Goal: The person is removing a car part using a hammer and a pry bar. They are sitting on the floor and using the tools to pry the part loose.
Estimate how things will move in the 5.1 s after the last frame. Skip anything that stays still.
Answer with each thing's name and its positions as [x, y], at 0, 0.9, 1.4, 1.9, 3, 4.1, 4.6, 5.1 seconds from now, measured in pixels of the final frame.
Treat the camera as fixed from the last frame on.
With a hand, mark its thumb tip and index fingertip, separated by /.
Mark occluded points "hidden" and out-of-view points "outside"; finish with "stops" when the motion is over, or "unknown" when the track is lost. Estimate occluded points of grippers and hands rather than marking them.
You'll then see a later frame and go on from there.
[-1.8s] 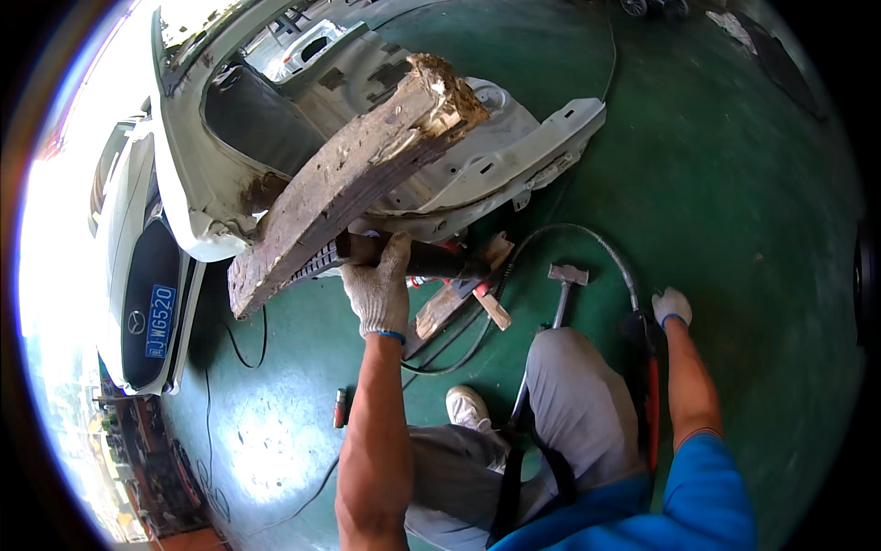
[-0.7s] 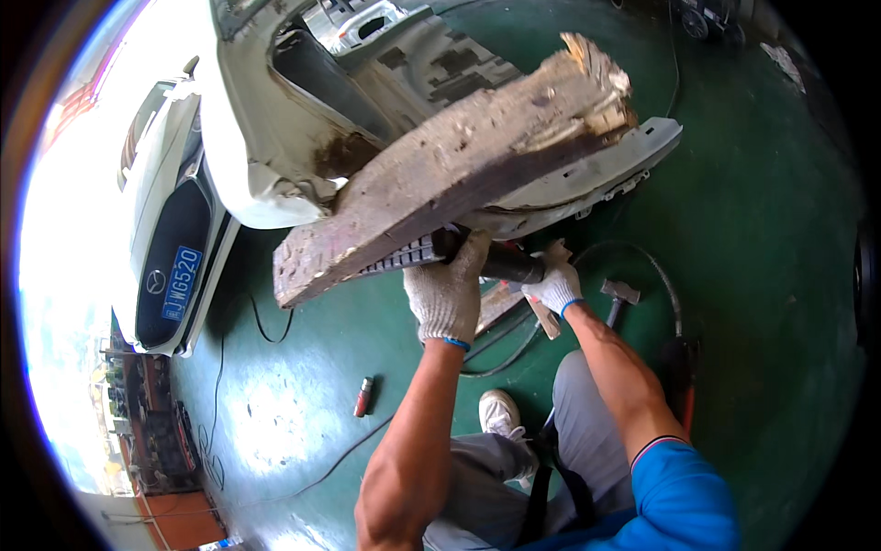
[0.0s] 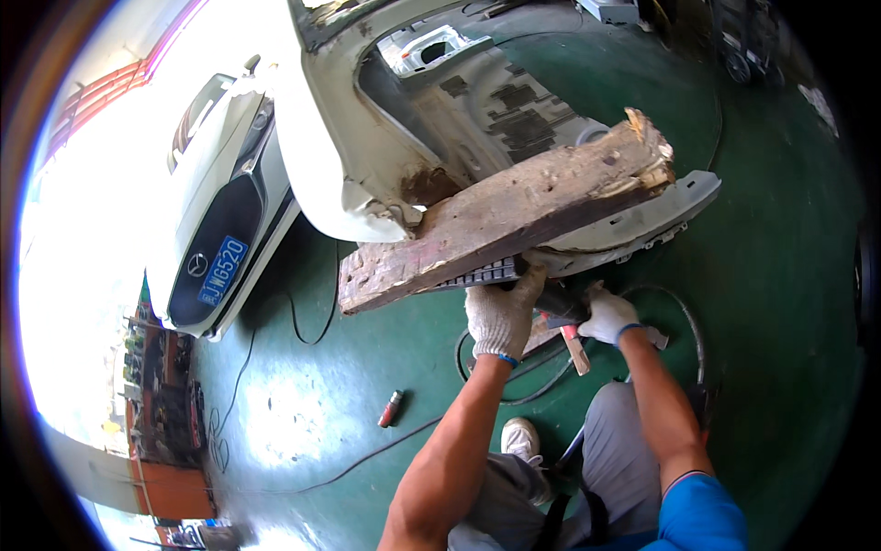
large wooden beam with splintered end: [502, 214] [493, 250] [517, 231] [506, 232] [502, 210] [485, 216] stops
black hydraulic ram with ribbed plate: [527, 282] [506, 301] [511, 290] [453, 299] [443, 296] [515, 286] stops
hydraulic hand pump with red handle: [702, 410] [702, 410] [702, 410] [702, 410] [702, 410] [695, 453] [691, 458] [691, 461]
left hand: [532, 271]/[512, 265] [510, 280]/[492, 262] [535, 277]/[508, 260] [505, 287]/[487, 263] [507, 286]/[481, 268] [528, 267]/[510, 263] [522, 266]/[489, 251] [524, 265]/[489, 258]
right hand: [578, 324]/[585, 303] [461, 329]/[470, 276] [484, 309]/[493, 253] [461, 322]/[467, 256] [501, 261]/[509, 211] [686, 484]/[683, 480] [677, 492]/[678, 486] [677, 496]/[679, 489]

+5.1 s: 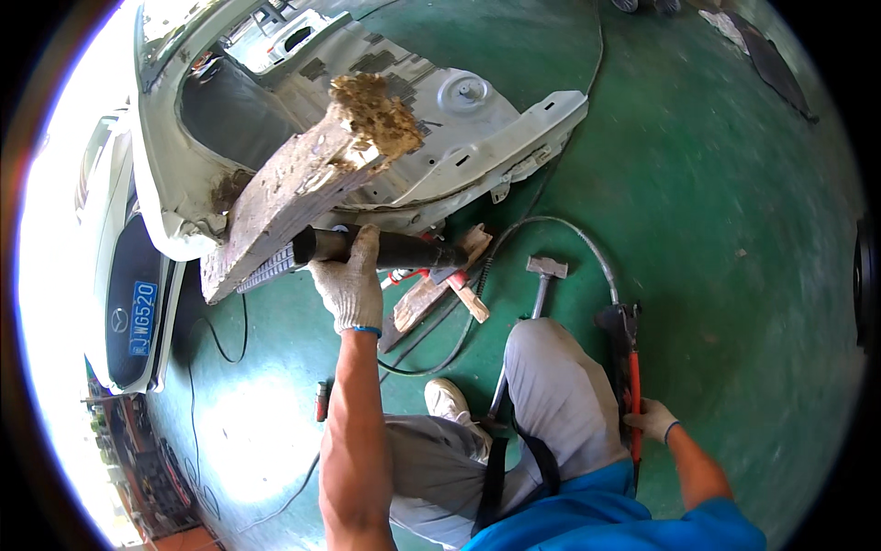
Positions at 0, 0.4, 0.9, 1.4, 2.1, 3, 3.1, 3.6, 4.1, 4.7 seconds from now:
hydraulic hand pump with red handle: [632, 383] [647, 375] [650, 373] [644, 374] [641, 376] [638, 378] [645, 372] [647, 370] [638, 379] [650, 384]
right hand: [627, 422]/[628, 413] [657, 417]/[654, 400] [664, 421]/[662, 404] [658, 434]/[654, 421] [652, 437]/[645, 424] [647, 430]/[642, 422] [663, 422]/[657, 412] [657, 415]/[653, 407] [644, 431]/[639, 420] [657, 428]/[655, 417]

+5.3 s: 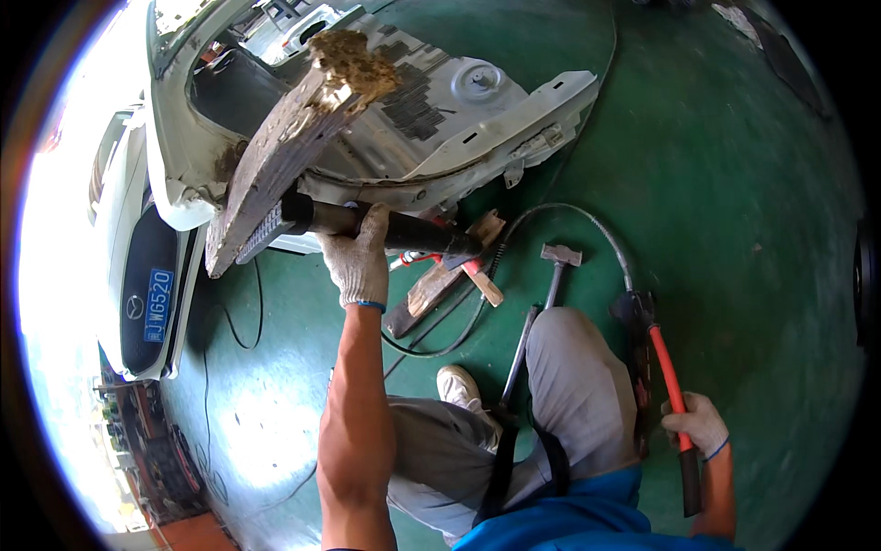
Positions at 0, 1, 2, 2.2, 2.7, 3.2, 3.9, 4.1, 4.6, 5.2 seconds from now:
large wooden beam with splintered end: [282, 145] [282, 145] [282, 145] [282, 145] [282, 145] [282, 145] [297, 166] [303, 160] [300, 166] [276, 385]
black hydraulic ram with ribbed plate: [374, 225] [380, 219] [385, 222] [381, 225] [383, 224] [390, 228] [379, 234] [384, 230] [381, 234] [372, 310]
hydraulic hand pump with red handle: [666, 375] [644, 360] stops
small sledgehammer: [555, 281] [561, 284] [498, 296] [499, 301] [493, 299] [486, 305] [520, 317] [537, 318] [550, 314] [550, 321]
left hand: [379, 210]/[351, 204] [388, 204]/[356, 198] [394, 207]/[356, 200] [390, 211]/[355, 204] [392, 210]/[357, 205] [398, 214]/[368, 209] [385, 219]/[360, 213] [388, 216]/[363, 211] [384, 220]/[362, 208] [363, 316]/[342, 302]
right hand: [665, 428]/[665, 417] [549, 295]/[567, 291] [485, 310]/[503, 321] [487, 318]/[504, 327] [478, 313]/[495, 321] [470, 317]/[481, 334] [501, 326]/[512, 336] [516, 321]/[523, 330] [520, 305]/[543, 293] [427, 294]/[427, 273]

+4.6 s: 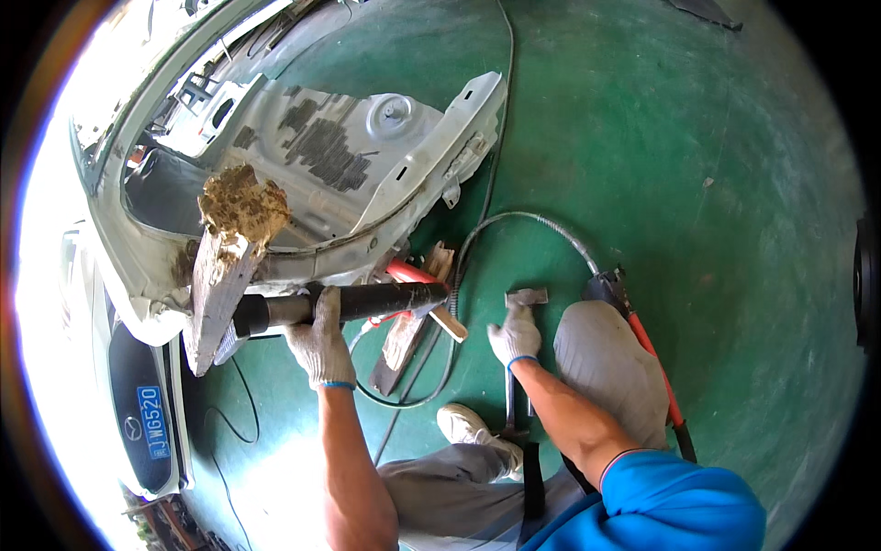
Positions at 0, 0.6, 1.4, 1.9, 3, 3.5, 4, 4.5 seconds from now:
large wooden beam with splintered end: [227, 269] [274, 485] [395, 515] stops
black hydraulic ram with ribbed plate: [333, 304] [350, 379] [365, 455] [363, 443] [369, 437] [371, 438] [376, 492] [444, 501]
white car body section: [282, 200] [282, 200] [282, 200] [300, 231] [268, 216] [287, 220] [299, 206] [304, 205]
left hand: [330, 291]/[307, 284] [342, 390]/[319, 382] [367, 464]/[337, 464] [376, 444]/[342, 446] [379, 433]/[353, 435] [372, 430]/[355, 436] [379, 503]/[350, 498] [423, 540]/[426, 531]
right hand: [493, 324]/[512, 304] [399, 345]/[392, 326] [396, 400]/[391, 388] [433, 303]/[450, 285] [434, 300]/[450, 274] [433, 303]/[451, 281] [436, 302]/[455, 272] [438, 301]/[453, 281]

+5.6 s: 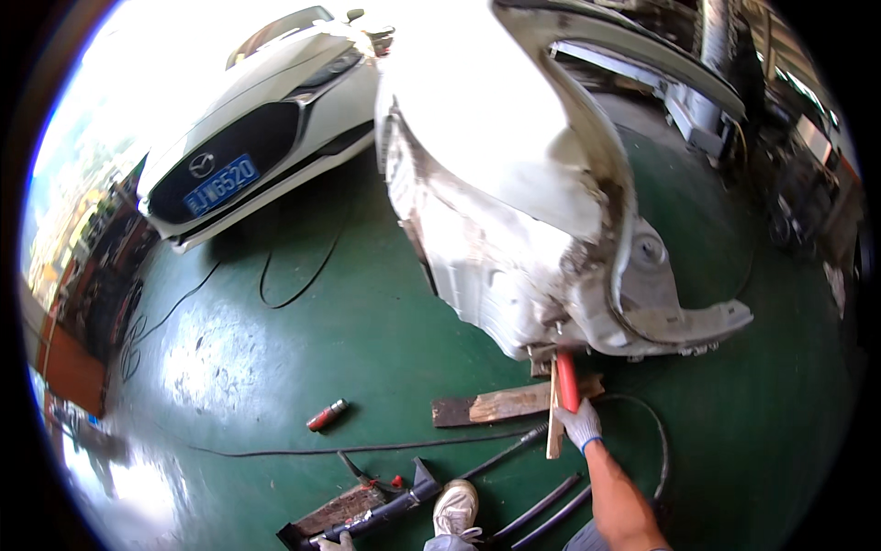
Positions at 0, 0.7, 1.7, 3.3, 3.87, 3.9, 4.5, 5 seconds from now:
black hydraulic ram with ribbed plate: [365, 523] [358, 520] [368, 518] [485, 477] stops
white car body section: [564, 234] [579, 214] [556, 244] [543, 235] [543, 252] [541, 246] [548, 240] [562, 249]
left hand: [348, 533]/[320, 539] [349, 532]/[334, 539] [331, 533]/[323, 533] [507, 333]/[524, 342] [497, 329]/[516, 325] [498, 326]/[518, 322] [484, 315]/[500, 314] [539, 370]/[532, 366]
right hand: [554, 410]/[574, 403] [561, 411]/[581, 401] [549, 420]/[577, 417] [629, 355]/[624, 336] [622, 348]/[604, 335] [621, 347]/[604, 334] [622, 327]/[606, 321] [617, 329]/[605, 321]

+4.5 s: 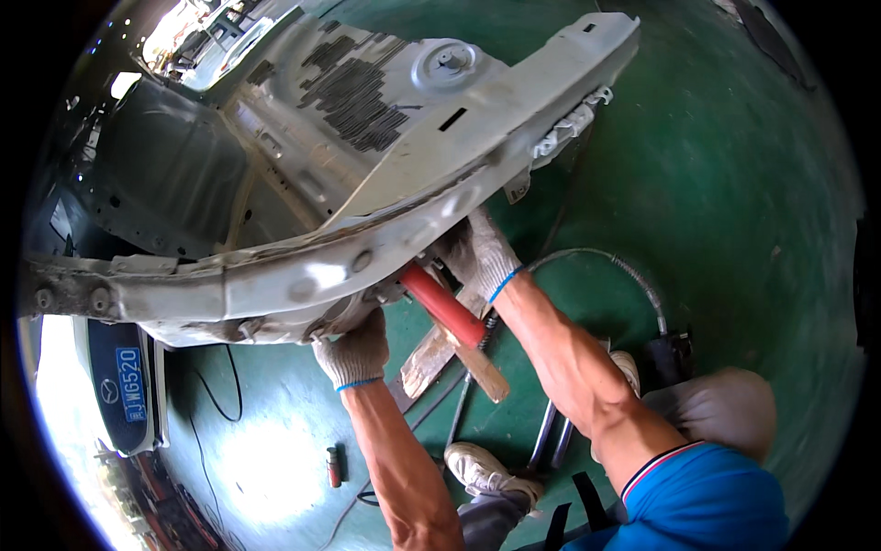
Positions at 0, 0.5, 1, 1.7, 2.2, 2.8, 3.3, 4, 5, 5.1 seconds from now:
worn light wooden block: [443, 342] [443, 342] [443, 342] [443, 342] [443, 342] [443, 342] [443, 342] [473, 335] [471, 318] [468, 318]
white car body section: [296, 186] [311, 183] [313, 183] [305, 171] [304, 177] [293, 185] [300, 190] [304, 191] [294, 198] [294, 198]
left hand: [315, 312]/[333, 289] [441, 276]/[433, 275] [436, 294]/[432, 290] [402, 294]/[409, 292] [405, 317]/[397, 310] [384, 343]/[371, 323] [438, 307]/[424, 298] [439, 306]/[428, 303] [451, 391]/[416, 345] [473, 399]/[432, 349]
right hand: [466, 190]/[444, 195] [461, 198]/[442, 197] [472, 197]/[452, 200] [459, 211]/[445, 212] [461, 200]/[448, 204] [460, 212]/[451, 211] [464, 206]/[445, 194] [445, 218]/[437, 218] [479, 271]/[483, 248] [491, 280]/[480, 246]

